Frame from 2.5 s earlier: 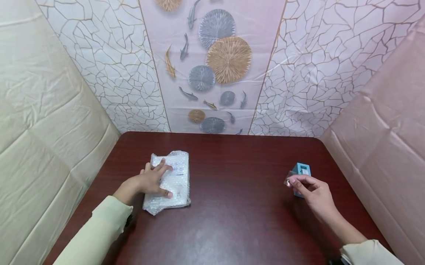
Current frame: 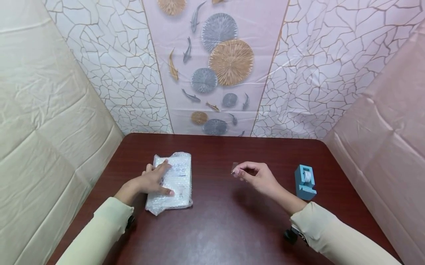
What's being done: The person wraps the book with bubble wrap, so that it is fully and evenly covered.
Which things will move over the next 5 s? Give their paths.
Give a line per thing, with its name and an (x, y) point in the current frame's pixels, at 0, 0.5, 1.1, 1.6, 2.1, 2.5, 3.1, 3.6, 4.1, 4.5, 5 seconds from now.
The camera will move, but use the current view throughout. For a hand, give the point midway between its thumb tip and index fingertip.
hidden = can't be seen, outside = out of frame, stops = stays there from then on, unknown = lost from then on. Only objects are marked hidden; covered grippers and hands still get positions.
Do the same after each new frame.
piece of clear tape: (234, 168) (221, 168) (211, 170) (202, 172) (195, 173) (188, 175) (179, 178) (174, 179) (168, 178) (166, 176) (160, 176)
right hand: (238, 171) (225, 172) (216, 173) (207, 175) (200, 176) (194, 178) (184, 180) (179, 181) (174, 180) (170, 178) (166, 175)

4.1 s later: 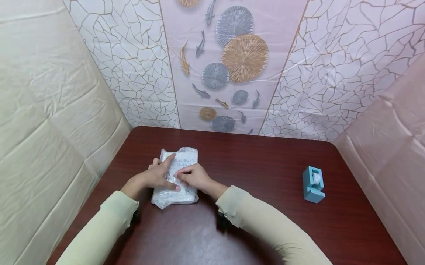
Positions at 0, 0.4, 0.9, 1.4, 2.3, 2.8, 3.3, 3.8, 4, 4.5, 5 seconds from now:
piece of clear tape: (175, 173) (173, 171) (168, 171) (167, 169) (167, 170) (168, 170) (168, 170) (170, 168) hidden hidden hidden
left hand: (182, 170) (181, 169) (181, 168) (180, 167) (176, 160) stops
right hand: (181, 175) (177, 173) (174, 171) (173, 168) (175, 169) (174, 169) (175, 169) (177, 164) (178, 166) stops

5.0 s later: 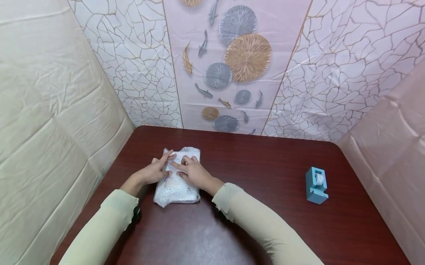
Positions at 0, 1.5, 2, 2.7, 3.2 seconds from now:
left hand: (177, 160) (178, 167) (178, 165) (177, 172) (178, 172)

